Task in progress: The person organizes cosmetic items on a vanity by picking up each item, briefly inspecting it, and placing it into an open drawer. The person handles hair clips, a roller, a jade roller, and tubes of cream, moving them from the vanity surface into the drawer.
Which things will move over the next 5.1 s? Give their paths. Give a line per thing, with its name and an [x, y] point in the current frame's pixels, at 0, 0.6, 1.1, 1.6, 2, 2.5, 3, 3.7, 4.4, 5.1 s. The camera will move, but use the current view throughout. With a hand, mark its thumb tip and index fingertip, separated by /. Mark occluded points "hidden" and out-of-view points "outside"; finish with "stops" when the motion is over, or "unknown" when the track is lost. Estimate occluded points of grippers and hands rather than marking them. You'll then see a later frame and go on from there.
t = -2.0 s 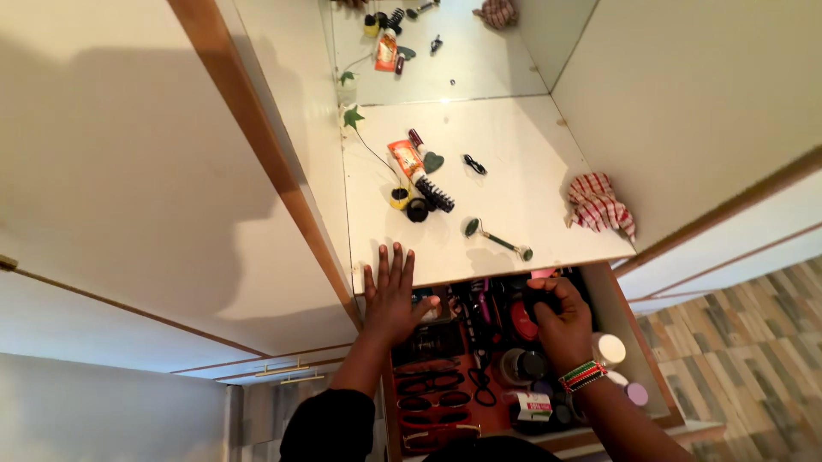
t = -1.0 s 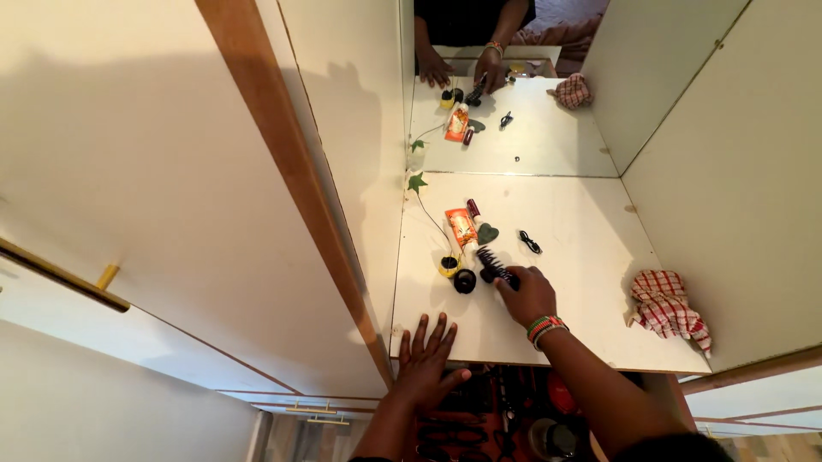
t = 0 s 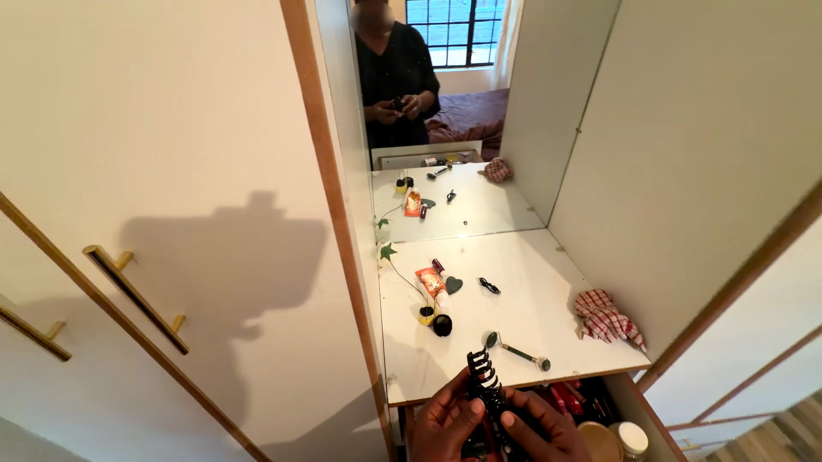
large black claw hair clip: [485, 382] [481, 418] [579, 458] [569, 447] outside outside [566, 451] outside outside outside
small black cloth: [516, 424] [475, 413] outside outside [657, 423] outside outside [642, 406] [680, 451] [679, 455]
left hand: [479, 398]/[474, 373] [489, 447]/[475, 411] outside/[548, 430] [544, 458]/[537, 430] [579, 452]/[600, 445] [568, 441]/[593, 436] [536, 430]/[562, 418] [557, 449]/[551, 417] outside/[551, 435] outside
right hand: [508, 415]/[504, 394] [492, 444]/[486, 411] outside outside [678, 460]/[662, 422] outside outside/[603, 461] [680, 429]/[669, 406] [709, 449]/[704, 431] outside/[706, 436]

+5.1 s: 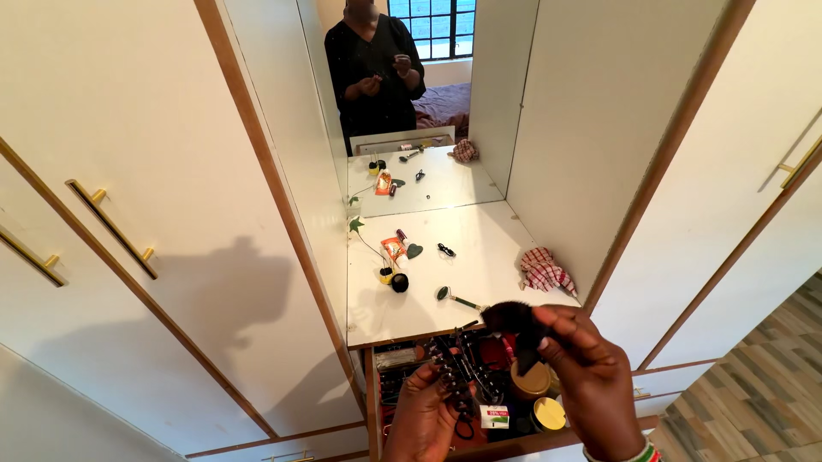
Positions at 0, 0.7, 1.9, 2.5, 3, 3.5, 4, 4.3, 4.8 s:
large black claw hair clip: [456, 368] [438, 358] [459, 380] [417, 357] [400, 350] [368, 371] [396, 354] [404, 349] [408, 365]
small black cloth: [516, 326] [478, 358] [466, 368] [515, 359] [504, 355] [500, 378] [500, 384] [501, 388] [501, 399]
left hand: [454, 373]/[453, 362] [429, 363]/[431, 351] [460, 383]/[465, 375] [411, 362]/[412, 338] [388, 366]/[381, 347] [370, 386]/[357, 372] [401, 361]/[383, 343] [407, 362]/[395, 339] [399, 378]/[404, 354]
right hand: [540, 344]/[536, 312] [489, 389]/[465, 369] [475, 378]/[464, 354] [513, 371]/[504, 347] [496, 362]/[491, 344] [505, 379]/[499, 369] [506, 384]/[499, 375] [507, 390]/[502, 382] [511, 403]/[506, 394]

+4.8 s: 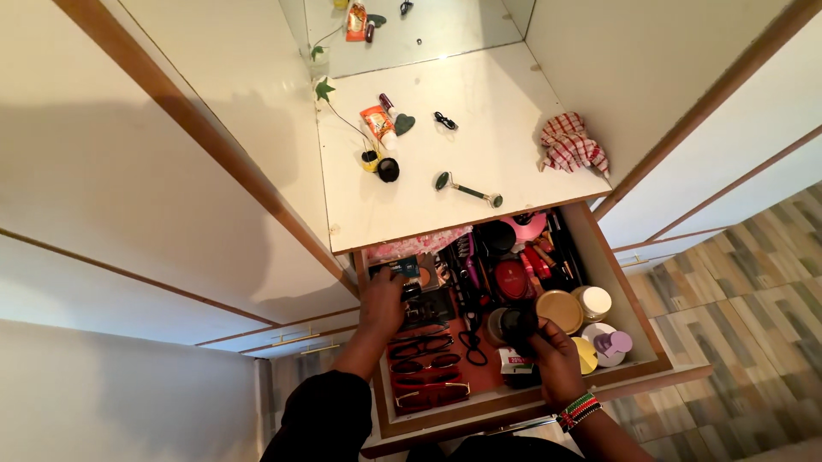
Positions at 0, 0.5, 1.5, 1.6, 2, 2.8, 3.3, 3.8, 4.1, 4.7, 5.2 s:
large black claw hair clip: [410, 291] [418, 306] [421, 311] [422, 311] [423, 313] hidden hidden hidden hidden hidden hidden
small black cloth: [519, 326] [521, 328] [520, 330] [520, 330] [521, 330] [523, 329] [538, 305] [538, 283] [531, 279] [504, 275] [491, 240]
left hand: [401, 305]/[405, 279] [400, 311]/[410, 290] [402, 317]/[412, 296] [405, 320]/[410, 299] [399, 321]/[410, 304] [419, 346]/[425, 318] [383, 313]/[373, 274] [390, 320]/[379, 283] [391, 315]/[380, 277] [385, 312]/[377, 271] [381, 313]/[376, 270]
right hand: [530, 332]/[525, 321] [531, 334]/[525, 324] [530, 334]/[525, 325] [531, 335]/[525, 325] [530, 334]/[525, 323] [535, 334]/[531, 323] [550, 305]/[546, 295] [548, 285]/[541, 273] [539, 281]/[532, 264] [513, 267]/[506, 258] [480, 237]/[482, 224]

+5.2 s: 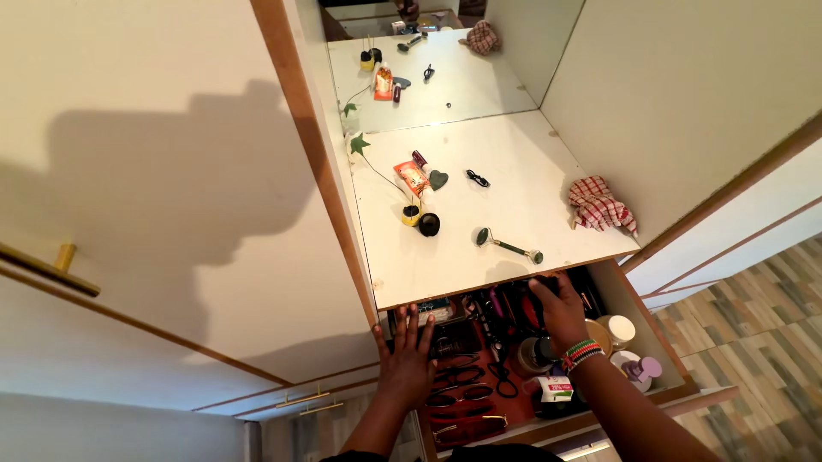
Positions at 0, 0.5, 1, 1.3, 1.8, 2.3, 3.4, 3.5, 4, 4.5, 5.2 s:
small black cloth: [546, 287] [538, 257] [535, 257] [547, 257] [545, 308] [560, 297] [535, 326] [546, 315] [529, 319] [512, 337] [518, 346]
green jade face roller: [509, 246] [509, 246] [512, 250] [522, 245] [517, 290] [511, 329] [505, 338] [502, 341] [509, 315] [499, 325] [492, 334]
left hand: [436, 362]/[429, 317] [429, 370]/[430, 317] [426, 367]/[432, 316] [423, 373]/[434, 319] [490, 348]/[457, 321] [517, 329]/[519, 313] [498, 333]/[512, 321] [490, 322]/[504, 309] [509, 305]/[495, 287] [491, 313]/[494, 299] [476, 320]/[487, 312]
right hand: [536, 285]/[535, 272] [524, 258]/[533, 243] [523, 260]/[532, 253] [536, 255]/[538, 256] [531, 306]/[528, 312] [558, 306]/[540, 289] [547, 327]/[518, 295] [553, 315]/[522, 292] [525, 333]/[504, 303] [520, 341]/[498, 324] [511, 354]/[507, 369]

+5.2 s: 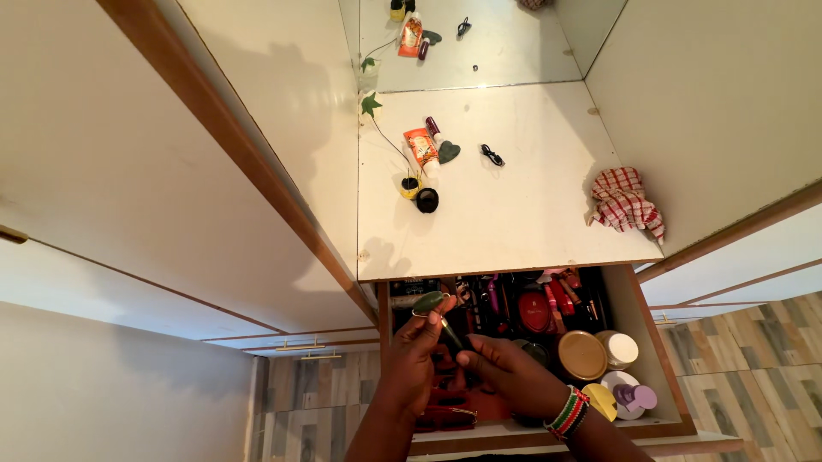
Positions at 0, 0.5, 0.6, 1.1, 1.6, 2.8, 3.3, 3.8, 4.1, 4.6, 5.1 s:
small black cloth: [470, 349] [494, 334] [495, 332] [517, 340] [524, 347] [481, 336] [468, 332] [464, 294] [469, 291] [477, 287] [484, 282]
green jade face roller: [448, 330] [436, 329] [441, 329] [499, 327] [506, 338] [464, 329] [448, 323] [410, 296] [401, 289] [396, 300] [416, 315]
green heart-shaped gua sha stone: [448, 151] [448, 151] [448, 151] [448, 151] [448, 151] [448, 151] [448, 151] [448, 151] [448, 151] [458, 166] [483, 256]
left hand: [432, 313]/[451, 305] [419, 312]/[434, 302] [424, 315]/[437, 301] [416, 342]/[395, 308] [401, 351]/[397, 309] [402, 360]/[399, 316] [421, 342]/[395, 312] [416, 292]/[428, 290] [406, 284]/[415, 282] [404, 297]/[409, 291] [421, 308]/[430, 313]
right hand: [458, 356]/[454, 370] [482, 334]/[477, 324] [477, 342]/[471, 317] [495, 343]/[500, 338] [505, 353]/[516, 355] [468, 343]/[472, 336] [459, 342]/[457, 330] [457, 297]/[443, 284] [480, 216]/[454, 187] [476, 197]/[452, 174] [488, 283]/[475, 272]

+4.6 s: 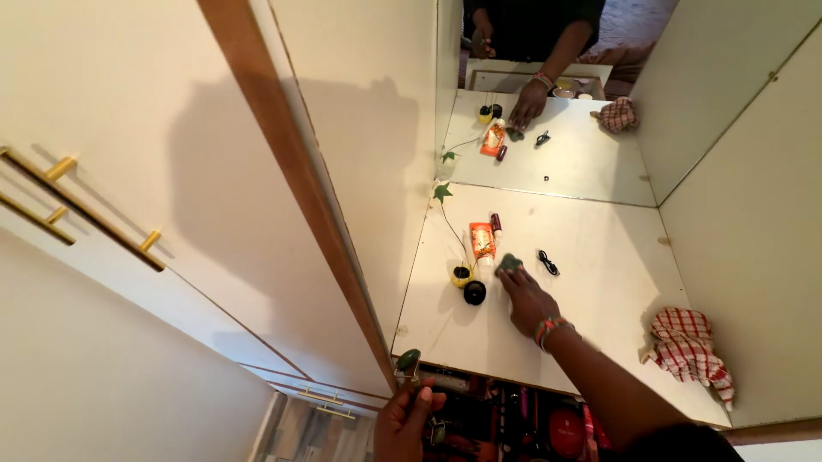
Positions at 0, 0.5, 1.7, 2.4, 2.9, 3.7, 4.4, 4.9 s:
small black cloth: [504, 403] [512, 400] [444, 438] [472, 436] [485, 446] [474, 458] outside [495, 445]
green jade face roller: [416, 389] [433, 410] [421, 424] [410, 439] [416, 452] outside [408, 456] [382, 418]
green heart-shaped gua sha stone: [510, 264] [519, 374] hidden outside outside outside [461, 458] [431, 429]
left hand: [425, 389]/[432, 382] [440, 404]/[447, 412] [462, 445]/[459, 432] [461, 459]/[439, 455] outside outside/[474, 458] [444, 445]/[454, 446] [409, 409]/[415, 413]
right hand: [522, 302]/[502, 271] [516, 402]/[504, 385] outside/[462, 417] [522, 443]/[480, 401] [516, 446]/[489, 447] outside/[472, 432] outside [476, 459]/[488, 407]

